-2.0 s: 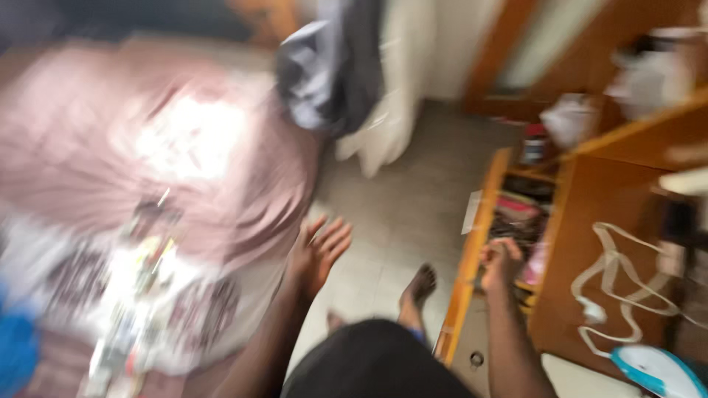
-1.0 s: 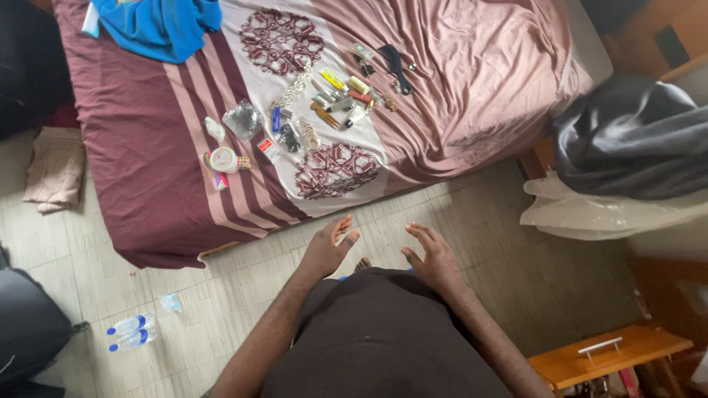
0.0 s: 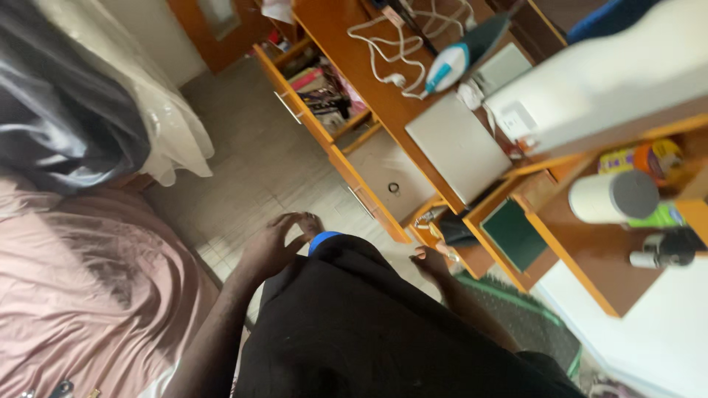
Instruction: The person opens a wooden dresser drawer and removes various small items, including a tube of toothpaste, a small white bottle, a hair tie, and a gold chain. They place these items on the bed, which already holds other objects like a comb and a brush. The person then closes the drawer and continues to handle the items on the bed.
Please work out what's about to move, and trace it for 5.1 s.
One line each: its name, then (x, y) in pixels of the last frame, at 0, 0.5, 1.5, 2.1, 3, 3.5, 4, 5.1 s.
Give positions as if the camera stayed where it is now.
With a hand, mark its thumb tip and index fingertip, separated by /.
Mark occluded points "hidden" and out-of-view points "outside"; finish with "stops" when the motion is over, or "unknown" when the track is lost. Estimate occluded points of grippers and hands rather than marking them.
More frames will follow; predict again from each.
black hair tie: (394, 188) (394, 188) (394, 188) (393, 182) (389, 169) (336, 150) (216, 321) hidden
left hand: (309, 238)/(299, 214) (372, 250)/(369, 227) (385, 189)/(377, 174) (382, 189)/(372, 179) (371, 193)/(362, 182) (311, 215)/(296, 206) (222, 392)/(207, 384) outside
right hand: (406, 256)/(414, 246) (399, 221)/(411, 204) (395, 177)/(396, 181) (399, 175)/(394, 177) (388, 168)/(388, 176) (330, 143)/(333, 150) (207, 280)/(214, 306) outside

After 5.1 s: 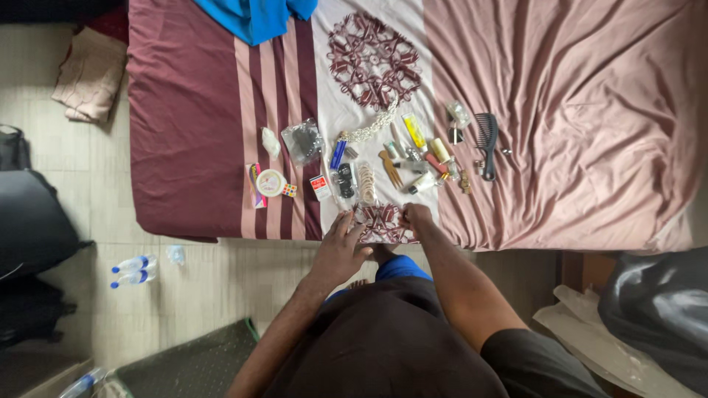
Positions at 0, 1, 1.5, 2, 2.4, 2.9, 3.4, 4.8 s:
cotton swab: outside outside outside outside outside outside outside (144, 360)
left hand: (370, 251)/(362, 223) (419, 317)/(446, 308) outside outside outside outside outside outside
right hand: (402, 204)/(399, 206) (432, 339)/(455, 335) outside outside outside outside outside outside

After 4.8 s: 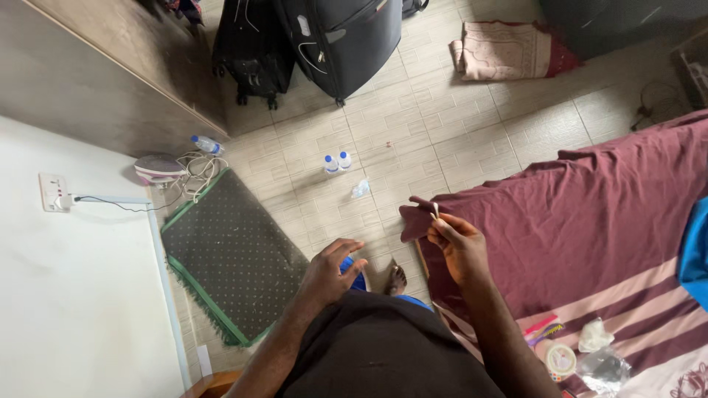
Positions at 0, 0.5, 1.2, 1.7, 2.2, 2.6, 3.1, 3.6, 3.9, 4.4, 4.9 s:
cotton swab: (436, 209) (411, 198) (405, 180) hidden hidden hidden hidden hidden hidden hidden hidden
left hand: (365, 264)/(362, 244) (375, 206)/(357, 174) (362, 212)/(348, 190) (377, 217)/(372, 188) (401, 207)/(400, 165) (403, 142)/(429, 107) (390, 169)/(434, 164) (407, 199)/(455, 213) (412, 176)/(452, 204) (434, 164)/(455, 205) (424, 239)/(438, 289)
right hand: (442, 223)/(440, 215) (413, 207)/(411, 204) (408, 185)/(412, 183) (409, 224)/(415, 203) (451, 237)/(470, 220) (394, 231)/(426, 229) (374, 275)/(403, 297) (363, 304)/(386, 340) (350, 248)/(365, 284) (359, 193)/(356, 227) (347, 252)/(336, 290)

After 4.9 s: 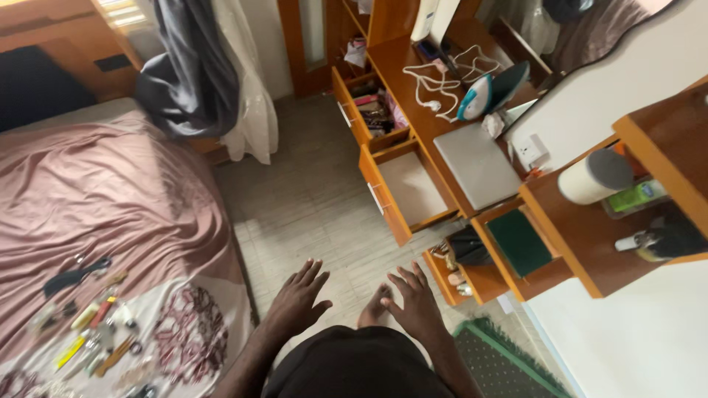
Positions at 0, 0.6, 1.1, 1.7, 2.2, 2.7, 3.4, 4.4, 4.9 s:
left hand: (331, 310)/(326, 276) (373, 208)/(369, 184) (368, 158)/(374, 141) (396, 134)/(409, 122) (418, 132)/(428, 113) (414, 155)/(411, 139) (404, 172)/(399, 148) stops
right hand: (385, 303)/(391, 276) (431, 224)/(436, 203) (420, 197)/(430, 187) (432, 175)/(452, 171) (453, 147)/(466, 137) (430, 177)/(437, 167) (424, 191)/(431, 192) (420, 186)/(424, 184) (426, 196)/(431, 195)

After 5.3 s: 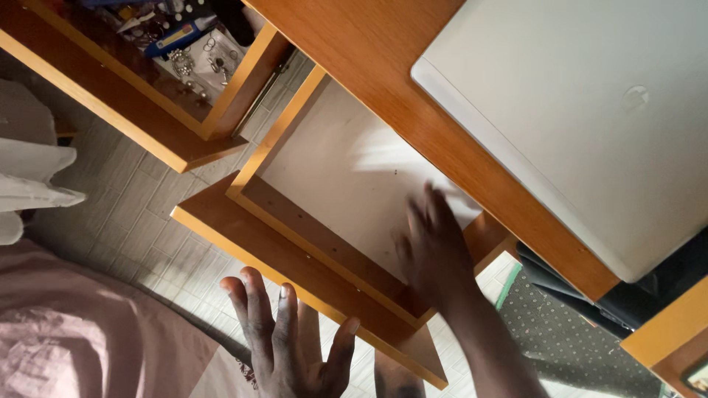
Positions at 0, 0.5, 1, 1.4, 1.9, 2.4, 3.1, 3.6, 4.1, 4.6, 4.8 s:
wooden drawer with bare white bottom: (348, 205) (348, 205) (348, 205) (348, 205) (348, 205) (348, 205) (348, 205) (348, 205) (372, 203) (402, 144) (398, 143)
wooden drawer full of accessories: (155, 66) (155, 66) (155, 66) (155, 66) (155, 66) (155, 66) (160, 69) (153, 89) (141, 66) stops
left hand: (358, 319)/(283, 286) (353, 320)/(279, 289) (347, 318)/(274, 289) (318, 327)/(245, 298) (227, 366)/(127, 352) (220, 363)/(126, 345) (212, 361)/(131, 338) (234, 346)/(165, 313) (232, 342)/(162, 314) (265, 348)/(198, 315) (269, 342)/(204, 314)
right hand: (396, 231)/(413, 197) (382, 217)/(384, 190) (389, 232)/(375, 217) (376, 286)/(388, 234) (183, 187)/(191, 158) (173, 216)/(180, 199) (112, 153)/(84, 112) (105, 198)/(91, 135) (355, 276)/(372, 260) (389, 229)/(429, 189) (393, 221)/(438, 175)

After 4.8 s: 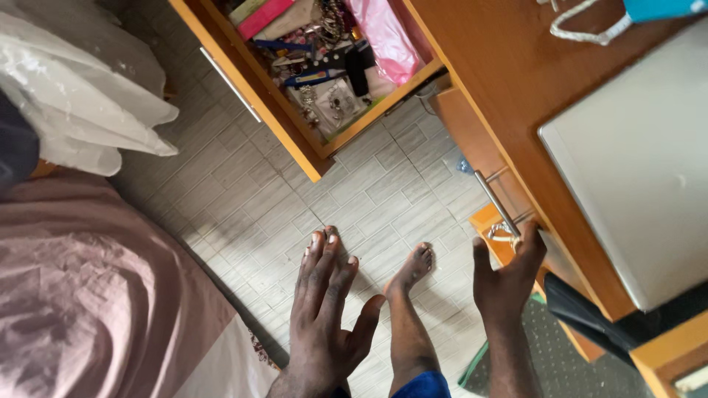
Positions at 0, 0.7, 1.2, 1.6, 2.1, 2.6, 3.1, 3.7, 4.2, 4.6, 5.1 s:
wooden drawer with bare white bottom: (500, 182) (521, 199) stops
pink Visiderm box: (265, 17) (265, 17) (265, 17) outside outside outside outside outside outside outside outside
left hand: (379, 298)/(355, 256) (369, 272)/(344, 238) (329, 191)/(304, 153) (287, 215)/(251, 183) outside outside outside outside outside outside outside
right hand: (475, 243)/(531, 222) (357, 219)/(371, 171) (338, 78)/(330, 54) (325, 11)/outside (216, 319)/(251, 317) outside outside outside outside outside outside

